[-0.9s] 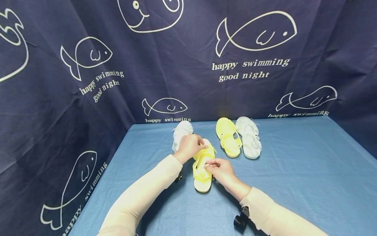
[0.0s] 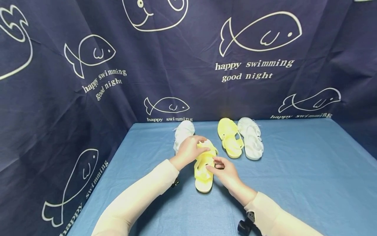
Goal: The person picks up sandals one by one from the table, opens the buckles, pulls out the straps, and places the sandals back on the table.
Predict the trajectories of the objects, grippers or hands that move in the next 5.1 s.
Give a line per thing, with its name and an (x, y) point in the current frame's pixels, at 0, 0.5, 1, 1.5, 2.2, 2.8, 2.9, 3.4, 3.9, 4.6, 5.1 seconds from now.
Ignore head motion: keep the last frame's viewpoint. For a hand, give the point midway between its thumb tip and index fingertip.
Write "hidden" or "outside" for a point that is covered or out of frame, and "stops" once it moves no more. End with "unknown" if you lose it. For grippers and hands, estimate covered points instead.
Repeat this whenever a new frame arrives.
yellow sandal: (205, 166) (205, 166) (205, 166) (205, 166) (205, 165) (205, 164) (205, 164) (206, 161) (206, 158) (206, 152) (206, 149)
left hand: (212, 145) (199, 152) (198, 163) (202, 168) (203, 174) (204, 176) (204, 177) (204, 173) (205, 168) (205, 162) (204, 161)
right hand: (213, 163) (215, 165) (217, 168) (219, 170) (215, 175) (213, 178) (214, 178) (214, 174) (215, 171) (215, 165) (214, 163)

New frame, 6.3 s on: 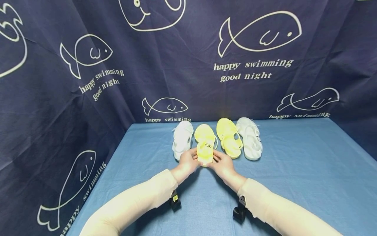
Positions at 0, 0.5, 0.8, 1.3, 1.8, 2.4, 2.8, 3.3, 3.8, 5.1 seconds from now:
left hand: (204, 156) (204, 153) (204, 152) (204, 150) (206, 151) (204, 147) (207, 144) (215, 140) (222, 139) (228, 136)
right hand: (213, 158) (213, 154) (213, 153) (213, 151) (213, 150) (213, 144) (214, 137) (223, 132) (235, 130) (243, 135)

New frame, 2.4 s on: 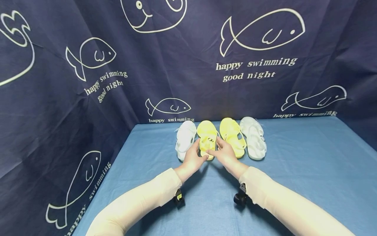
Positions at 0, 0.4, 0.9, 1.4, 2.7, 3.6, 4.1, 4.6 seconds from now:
yellow sandal: (233, 138) (233, 138) (233, 138) (233, 138) (232, 138) (233, 139) (231, 140) (231, 145)
left hand: (207, 147) (210, 144) (218, 140) (225, 139) (231, 136) (231, 139) (231, 141) (230, 146)
right hand: (216, 144) (217, 137) (226, 132) (237, 129) (246, 135) unknown

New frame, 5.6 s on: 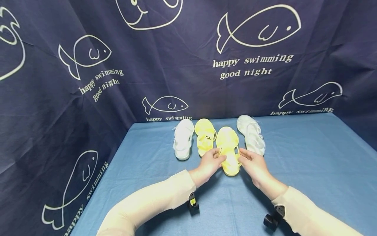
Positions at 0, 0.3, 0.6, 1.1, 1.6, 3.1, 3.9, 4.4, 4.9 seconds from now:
yellow sandal: (229, 151) (229, 154) (230, 156) (230, 159) stops
left hand: (227, 153) (228, 156) (229, 159) (229, 162) (229, 163) (227, 164) (226, 165) (227, 165) (225, 169)
right hand: (243, 153) (243, 156) (244, 159) (245, 163) (245, 165) (223, 149) (223, 160) (227, 162) (228, 164)

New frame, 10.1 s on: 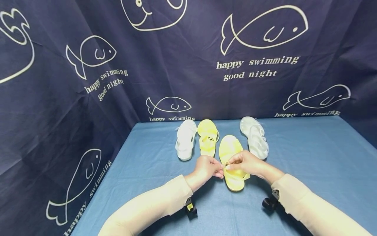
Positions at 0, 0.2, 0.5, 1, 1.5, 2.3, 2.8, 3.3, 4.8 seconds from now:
right hand: (230, 169) (231, 169) (230, 169) (230, 168) (229, 168) (229, 168) (229, 167) (229, 167) (227, 162)

